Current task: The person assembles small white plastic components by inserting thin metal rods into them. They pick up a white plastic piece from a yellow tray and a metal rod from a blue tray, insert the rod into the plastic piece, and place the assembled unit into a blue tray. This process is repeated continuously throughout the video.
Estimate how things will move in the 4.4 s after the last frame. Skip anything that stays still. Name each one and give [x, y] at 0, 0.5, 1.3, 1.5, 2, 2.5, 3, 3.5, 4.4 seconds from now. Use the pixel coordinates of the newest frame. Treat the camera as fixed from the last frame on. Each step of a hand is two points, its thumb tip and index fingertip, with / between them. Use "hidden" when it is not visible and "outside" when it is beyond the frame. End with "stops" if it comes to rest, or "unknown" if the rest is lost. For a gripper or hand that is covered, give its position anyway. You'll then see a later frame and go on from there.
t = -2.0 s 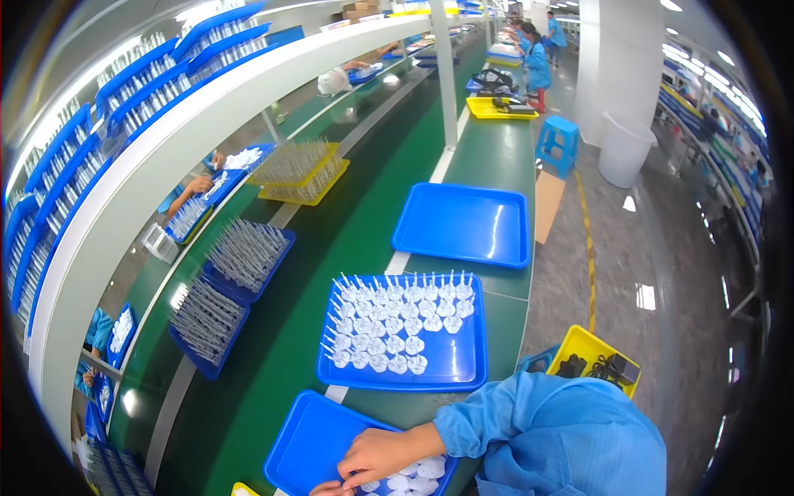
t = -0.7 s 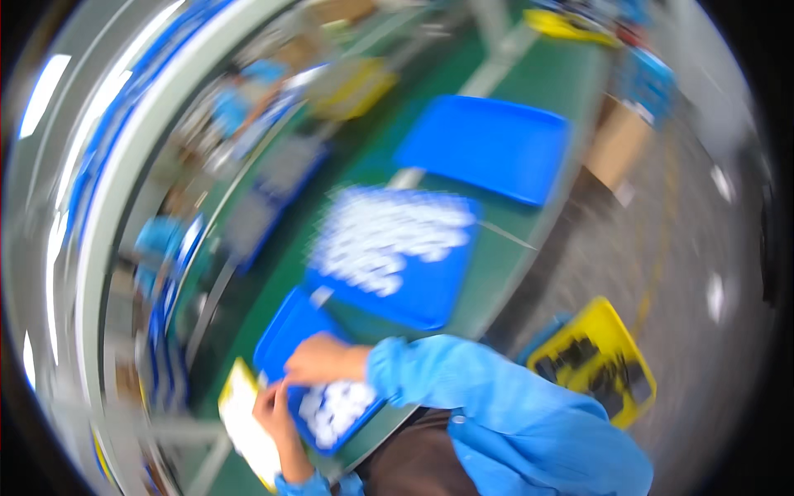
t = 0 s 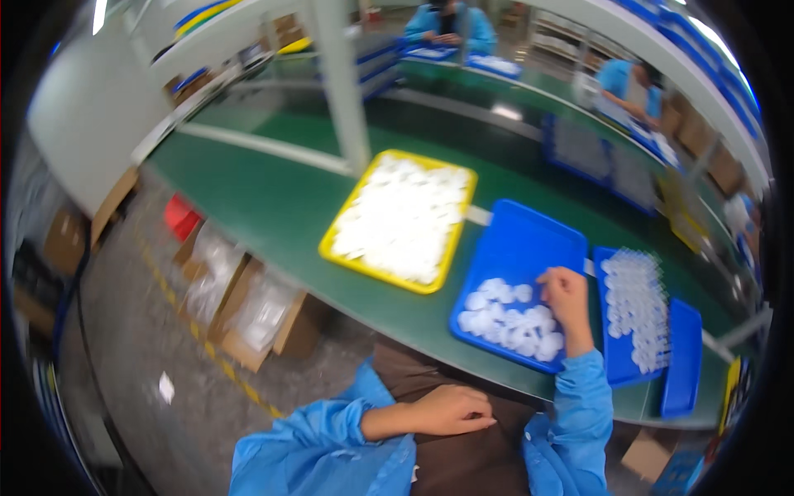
left hand: [490, 424]/[480, 421] [486, 426]/[480, 422] [486, 425]/[480, 422] [485, 426]/[481, 422] [509, 336]/[524, 288] [502, 343]/[522, 294] [502, 345]/[522, 298] [498, 345]/[517, 297] [489, 342]/[516, 298]
right hand: [547, 277]/[538, 277] [560, 267]/[555, 252] [566, 278]/[556, 249] [563, 278]/[551, 255] [503, 367]/[520, 305] [500, 356]/[514, 313] [505, 351]/[513, 315] [511, 345]/[513, 311] [497, 341]/[511, 309]

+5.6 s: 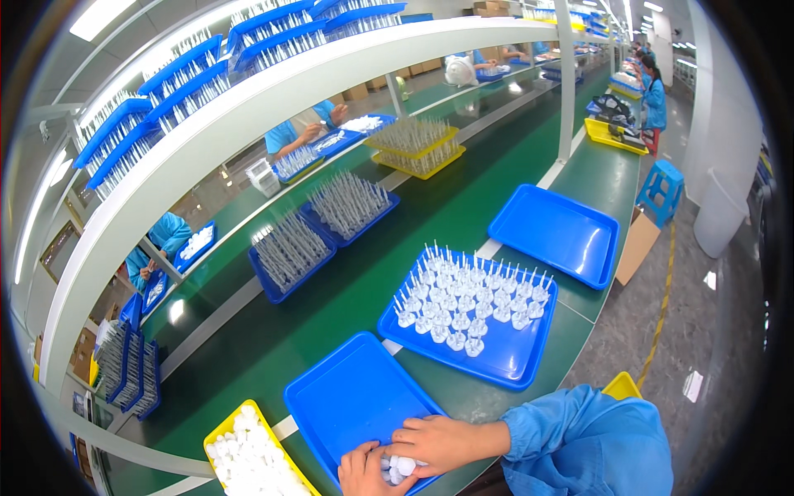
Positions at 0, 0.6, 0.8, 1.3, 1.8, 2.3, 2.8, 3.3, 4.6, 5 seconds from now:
clear plastic box: hidden hidden hidden hidden hidden hidden hidden hidden [396, 182] [416, 187]
clear lid with white label: hidden hidden hidden hidden hidden hidden hidden hidden [395, 177] [414, 178]
small pile of white plastic discs: [399, 466] [397, 465] [397, 467] hidden hidden hidden hidden [418, 445] hidden hidden
left hand: [416, 476]/[384, 449] [414, 475]/[385, 456] [410, 475]/[389, 457] [410, 467]/[392, 458] [399, 461]/[390, 450] [386, 480]/[382, 466] [384, 483]/[371, 471] [401, 485]/[383, 465] [419, 491]/[403, 467] [418, 485]/[406, 460]
right hand: [412, 471]/[391, 450] [414, 468]/[393, 449] [415, 472]/[392, 449] [411, 471]/[402, 451] [408, 462]/[402, 445] [406, 471]/[390, 459] [406, 474]/[395, 461] [431, 442]/[409, 422] [399, 190]/[403, 182] [428, 180]/[434, 176]

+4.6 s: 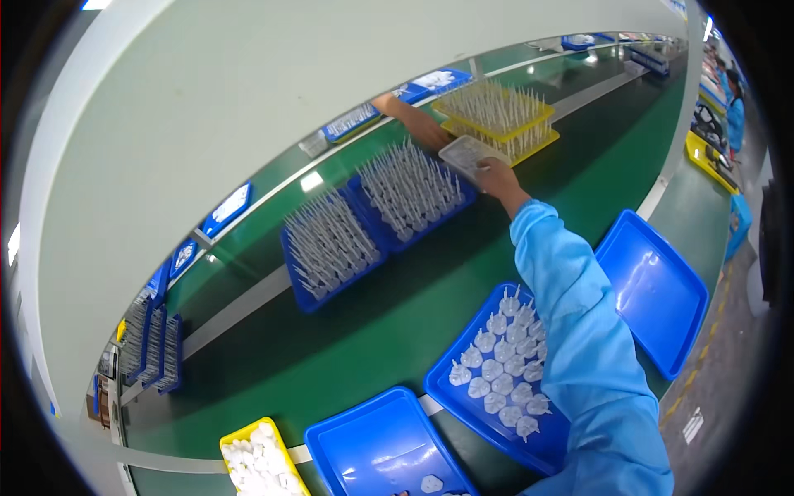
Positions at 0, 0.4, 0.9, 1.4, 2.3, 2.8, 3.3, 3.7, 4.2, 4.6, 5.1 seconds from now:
clear plastic box: [471, 160] [495, 171] [494, 212] outside outside [359, 495] stops
clear lid with white label: [470, 154] [494, 159] [491, 199] [354, 491] [358, 486] stops
left hand: outside outside outside/[404, 490] outside/[373, 480] outside/[403, 493] outside/[403, 492] outside outside/[404, 489] stops
right hand: [474, 171]/[479, 160] [511, 166]/[519, 160] [543, 219]/[536, 193] outside/[410, 478] outside outside stops

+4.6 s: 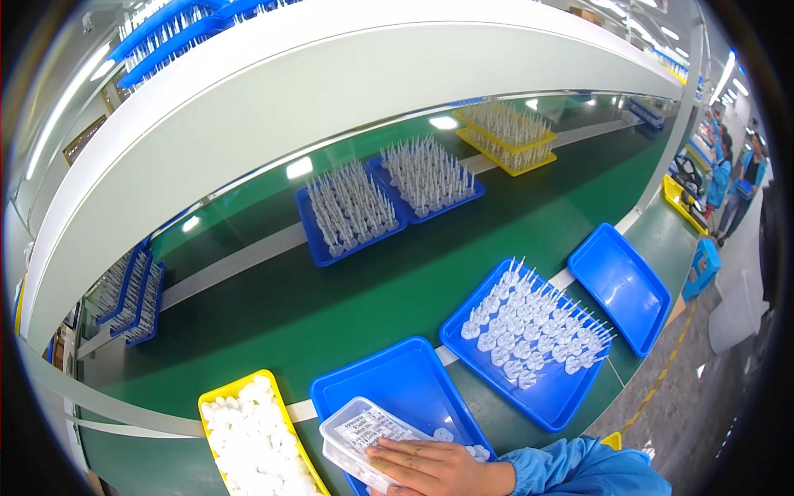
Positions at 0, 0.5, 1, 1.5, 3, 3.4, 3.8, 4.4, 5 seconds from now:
clear plastic box: [376, 451] [371, 451] [373, 438] [391, 456] outside outside outside outside [497, 426]
clear lid with white label: [377, 438] [374, 438] [377, 433] [396, 453] [515, 377] [413, 485] [343, 479] outside outside
bunch of thin metal rods: hidden hidden hidden hidden outside outside outside outside [476, 470]
left hand: [403, 476]/[402, 456] [399, 473]/[398, 453] [396, 466]/[396, 444] [392, 486]/[394, 458] outside/[386, 493] outside outside/[403, 494] outside outside
right hand: [394, 492]/[377, 461] [392, 492]/[373, 462] [390, 495]/[376, 467] outside [555, 377]/[552, 353] outside/[445, 490] outside outside [505, 451]/[494, 406]

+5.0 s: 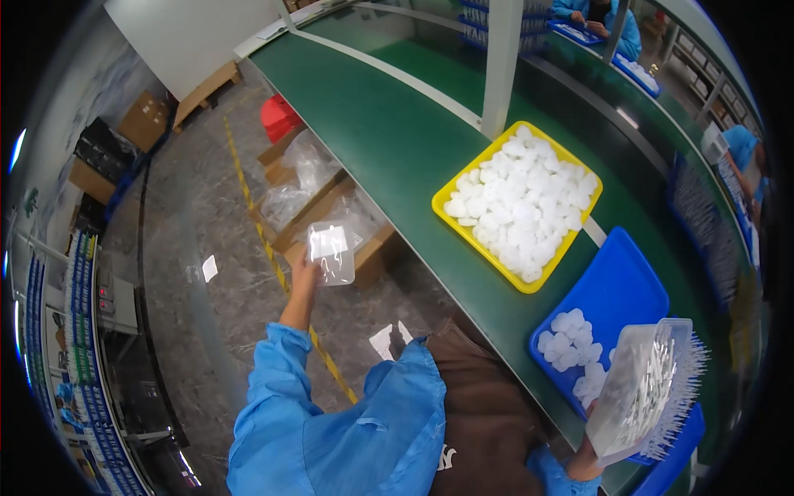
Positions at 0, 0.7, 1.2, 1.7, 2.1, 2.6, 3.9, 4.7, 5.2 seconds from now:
clear plastic box: [641, 391] [651, 400] [654, 314] [642, 295] [638, 291] [646, 267] [651, 321] [672, 369] [641, 390]
bunch of thin metal rods: [649, 388] [645, 400] [650, 318] [629, 301] [619, 291] stops
left hand: [313, 261]/[302, 245] [557, 379]/[593, 357] [558, 416]/[611, 391] [560, 410]/[595, 382] [561, 408]/[600, 381] [589, 389]/[611, 363] [672, 319]/[682, 305] [600, 295]/[613, 284] [605, 320]/[623, 300]
right hand: [625, 410]/[651, 380] [671, 416]/[664, 368] [690, 316]/[666, 288] [667, 266]/[640, 271] [642, 271]/[640, 262] [641, 258]/[655, 234] [692, 314]/[663, 293] [706, 378]/[684, 341] [666, 388]/[651, 354]

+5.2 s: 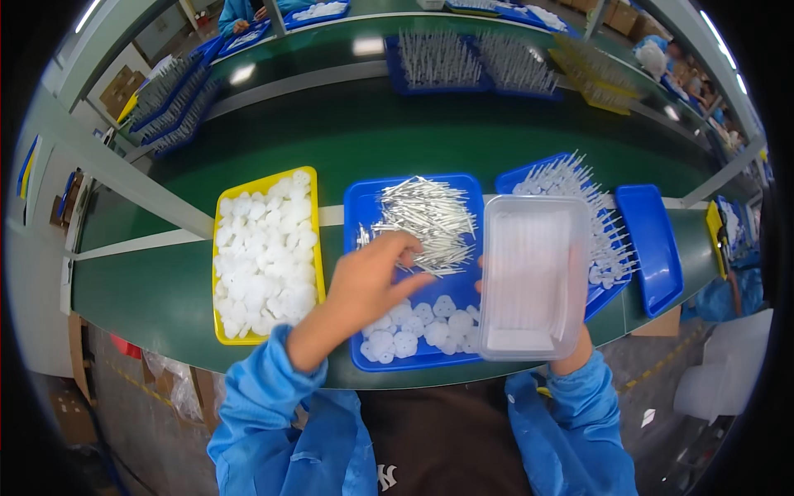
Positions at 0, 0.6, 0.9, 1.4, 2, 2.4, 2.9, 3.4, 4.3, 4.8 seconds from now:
clear plastic box: [533, 277] [388, 354] [337, 389] [245, 414] hidden hidden hidden hidden hidden hidden
white plastic disc with holes: hidden hidden hidden hidden hidden hidden hidden hidden [377, 282] [389, 271]
left hand: [417, 278]/[419, 242] [376, 378]/[350, 323] [341, 433]/[300, 385] [257, 433]/[255, 426] [215, 346]/[198, 344] [209, 326]/[194, 320] [207, 313]/[197, 306] [251, 362]/[247, 348] [385, 288]/[395, 274] [411, 267]/[409, 264]
right hand: [560, 247]/[509, 239] [404, 449]/[381, 390] [386, 440]/[364, 440] [398, 446]/[382, 449] [443, 368]/[426, 362] [482, 288]/[473, 277] [478, 248]/[474, 237] [444, 190]/[443, 187] [445, 282]/[445, 271] [435, 269]/[435, 256]

